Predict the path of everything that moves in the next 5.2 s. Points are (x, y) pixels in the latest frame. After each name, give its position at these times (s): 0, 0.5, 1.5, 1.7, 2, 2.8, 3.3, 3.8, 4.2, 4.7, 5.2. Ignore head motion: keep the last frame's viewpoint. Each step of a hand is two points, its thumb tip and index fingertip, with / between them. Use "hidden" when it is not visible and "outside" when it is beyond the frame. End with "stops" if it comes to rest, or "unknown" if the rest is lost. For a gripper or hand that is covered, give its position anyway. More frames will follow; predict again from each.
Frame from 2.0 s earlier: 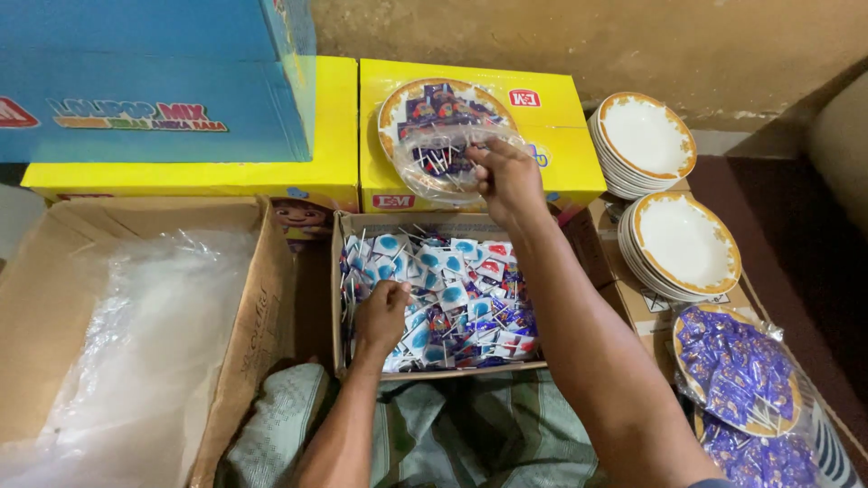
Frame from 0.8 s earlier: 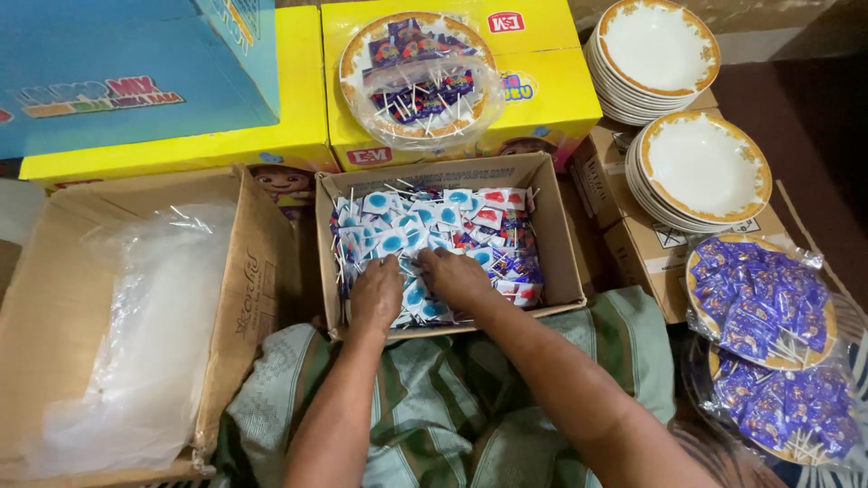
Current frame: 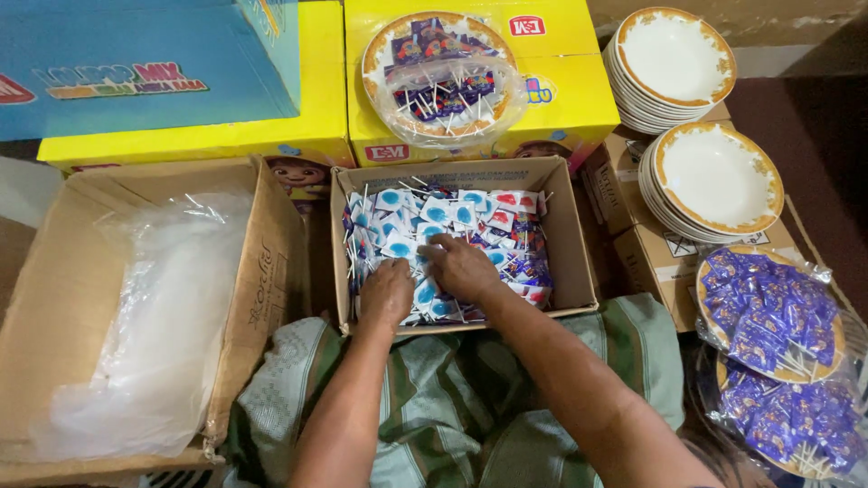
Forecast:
bunch of purple lollipops: hidden hidden (437, 246) (435, 251) (444, 244) (445, 245) (444, 237) (444, 229) (445, 249) stops
bunch of purple lollipops: hidden hidden hidden hidden hidden hidden (415, 262) (396, 248) (408, 247) (414, 254) (413, 253)
left hand: (413, 278)/(406, 276) (409, 277)/(408, 282) (427, 265)/(427, 265) (420, 268)/(420, 267) (417, 280)/(413, 270) (411, 289)/(404, 268) (419, 275)/(405, 257) (408, 253)/(398, 251) (407, 269)/(405, 253) (397, 266)/(394, 273) (407, 272)/(400, 275)
right hand: (432, 266)/(423, 251) (442, 271)/(442, 267) (433, 273)/(437, 275) (432, 274)/(433, 283) (443, 268)/(451, 275) (463, 262)/(464, 261) (463, 255)/(460, 262) (458, 250)/(455, 256) (468, 262)/(468, 265) stops

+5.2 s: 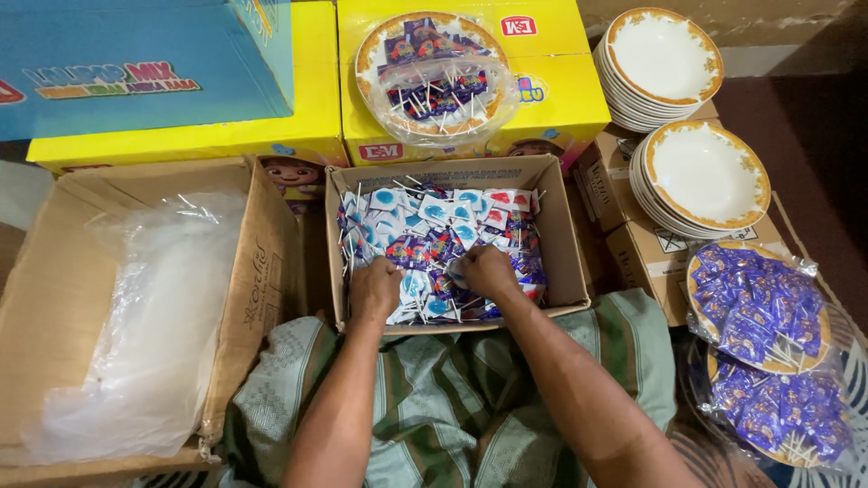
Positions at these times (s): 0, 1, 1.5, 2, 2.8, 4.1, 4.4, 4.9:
bunch of purple lollipops: (442, 247) (443, 251) (442, 250) (440, 256) (441, 249) (461, 86) (447, 92) (448, 86)
bunch of purple lollipops: (407, 252) (407, 252) (407, 252) (406, 253) (408, 250) (410, 99) (417, 95) (420, 89)
left hand: (401, 272)/(394, 274) (396, 281)/(401, 286) (396, 279)/(404, 282) (398, 280)/(405, 284) (401, 279)/(409, 281) (405, 127)/(413, 127) (413, 109)/(416, 111) (441, 120)/(425, 111)
right hand: (462, 261)/(463, 262) (462, 268)/(459, 271) (457, 270)/(457, 273) (439, 282)/(455, 286) (456, 274)/(455, 275) (478, 100)/(478, 106) (465, 90)/(464, 98) (463, 104)/(462, 85)

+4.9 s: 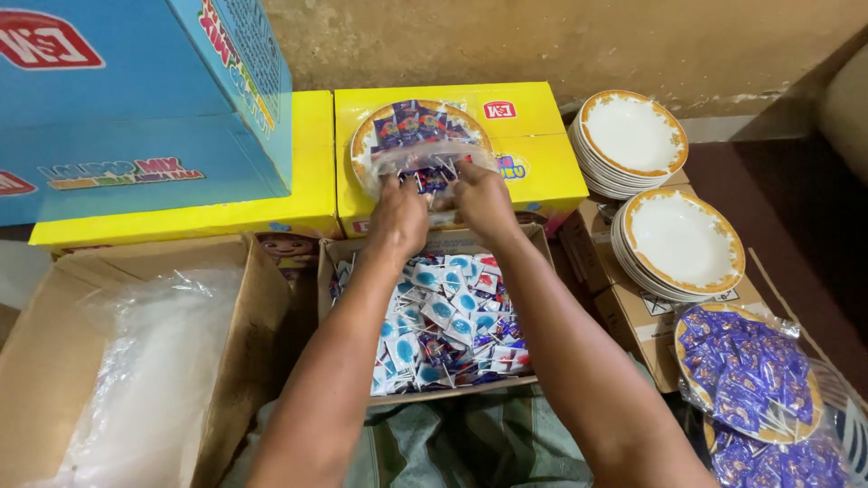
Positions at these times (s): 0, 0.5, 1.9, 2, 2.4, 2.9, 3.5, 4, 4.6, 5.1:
bunch of purple lollipops: hidden hidden hidden hidden (404, 327) (393, 326) (383, 316) stops
bunch of purple lollipops: hidden hidden hidden (438, 321) (444, 320) (450, 327) (438, 335) (434, 333) (458, 320) (438, 285)
left hand: (431, 202)/(416, 191) (406, 218)/(411, 171) (403, 353)/(408, 345) (405, 350)/(406, 345) (403, 335)/(398, 329) (388, 334)/(374, 321) (375, 326)/(375, 325) (376, 319)/(377, 318) (375, 320)/(375, 321) (378, 324)/(375, 326)
right hand: (451, 188)/(450, 168) (469, 213)/(462, 179) (434, 333)/(435, 329) (442, 326)/(445, 322) (446, 327)/(445, 322) (455, 325)/(459, 293) (453, 336)/(458, 329) (462, 347)/(459, 342) (464, 335)/(471, 316) (457, 305)/(455, 298)

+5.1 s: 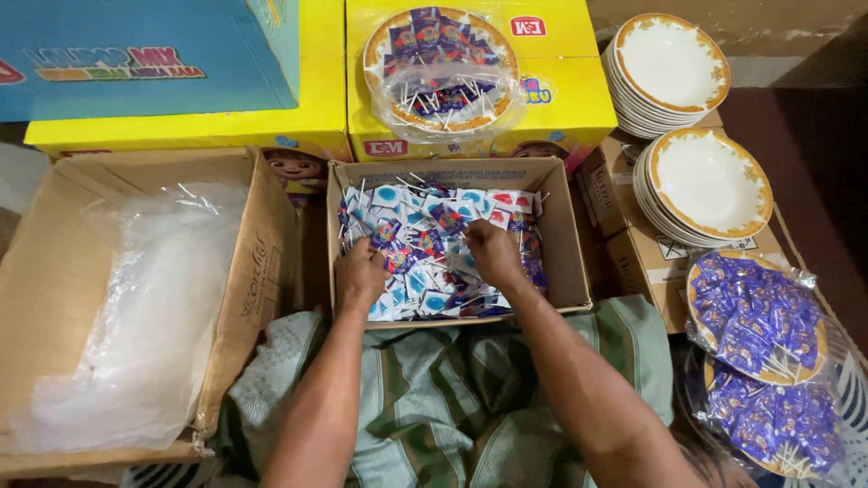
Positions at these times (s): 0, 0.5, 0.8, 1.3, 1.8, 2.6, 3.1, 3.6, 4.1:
bunch of purple lollipops: (389, 244) (402, 253) (393, 248) (404, 262) (405, 247) (393, 236) (397, 235) (409, 180) (415, 159)
bunch of purple lollipops: (449, 218) (439, 240) (437, 237) (442, 233) (440, 236) (415, 242) (412, 239) (468, 162) (469, 92)
left hand: (387, 252)/(383, 255) (388, 247)/(386, 251) (388, 254)/(385, 259) (402, 279)/(380, 273) (405, 258)/(400, 254) (406, 249)/(398, 239) (411, 255)/(401, 245) (412, 203)/(401, 190) (419, 181)/(402, 168)
right hand: (468, 239)/(466, 232) (463, 249)/(458, 249) (464, 254)/(462, 256) (460, 256)/(460, 251) (457, 260)/(452, 259) (430, 266)/(425, 265) (420, 277)/(415, 273) (473, 197)/(473, 201) (491, 98)/(481, 103)

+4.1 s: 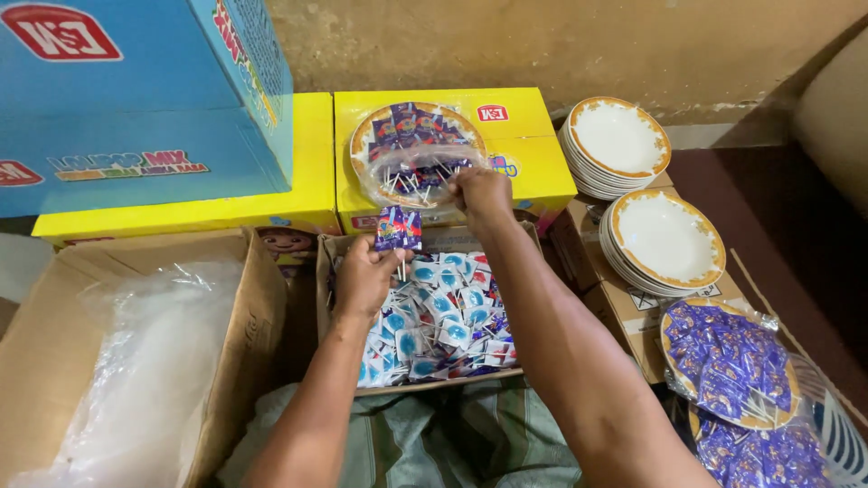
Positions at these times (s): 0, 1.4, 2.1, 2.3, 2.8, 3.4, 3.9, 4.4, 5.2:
bunch of purple lollipops: (397, 230) (409, 174) (407, 175) hidden hidden hidden hidden hidden hidden
bunch of purple lollipops: hidden hidden hidden hidden hidden (439, 313) (433, 309) (425, 333) (443, 291)
left hand: (402, 250)/(386, 239) (396, 308)/(387, 310) (400, 321)/(391, 321) (400, 332)/(388, 324) (402, 358)/(400, 329) (401, 321)/(402, 316) (405, 336)/(408, 320) (420, 339)/(411, 326) (378, 296)/(379, 297)
right hand: (462, 176)/(453, 180) (431, 183)/(432, 192) (433, 202)/(425, 187) (456, 276)/(451, 276) (442, 347)/(434, 328) (454, 305)/(448, 301) (449, 310)/(449, 305) (438, 329)/(438, 330) (453, 315)/(456, 326)

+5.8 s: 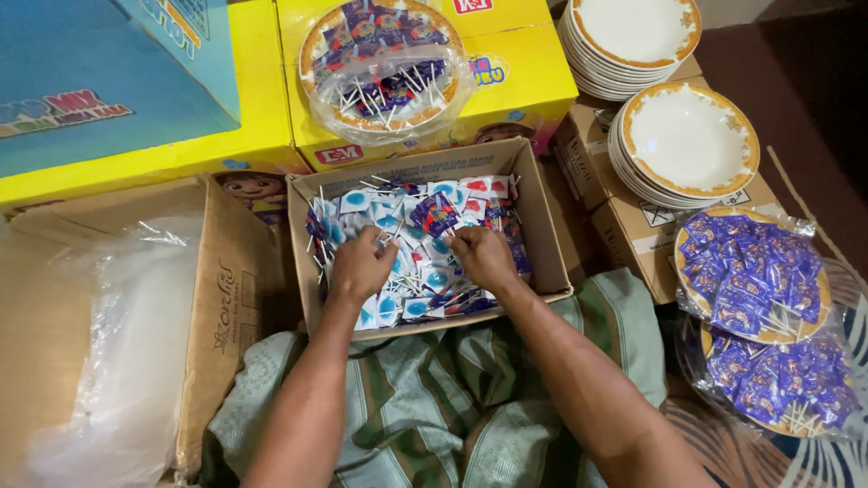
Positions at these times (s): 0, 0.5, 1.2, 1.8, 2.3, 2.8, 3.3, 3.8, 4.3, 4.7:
bunch of purple lollipops: (435, 216) (435, 221) (445, 240) (443, 239) (444, 239) (441, 242) (438, 245) (440, 236) (419, 119) (367, 99)
bunch of purple lollipops: (387, 240) (381, 240) (384, 231) (381, 248) (378, 249) (377, 250) (376, 248) (375, 240) (358, 213) (361, 235)
left hand: (396, 245)/(386, 245) (382, 270)/(372, 261) (393, 251)/(380, 257) (394, 281)/(389, 285) (397, 286)/(390, 292) (390, 282)/(389, 285) (390, 282)/(394, 285) (387, 277)/(390, 281) (364, 251)/(372, 259) (369, 270)/(374, 272)
right hand: (448, 242)/(449, 246) (452, 245)/(453, 251) (455, 259)/(454, 259) (456, 257)/(455, 257) (447, 267)/(450, 269) (453, 264)/(450, 266) (446, 277)/(444, 274) (449, 265)/(448, 262) (452, 154)/(448, 154) (385, 103)/(381, 108)

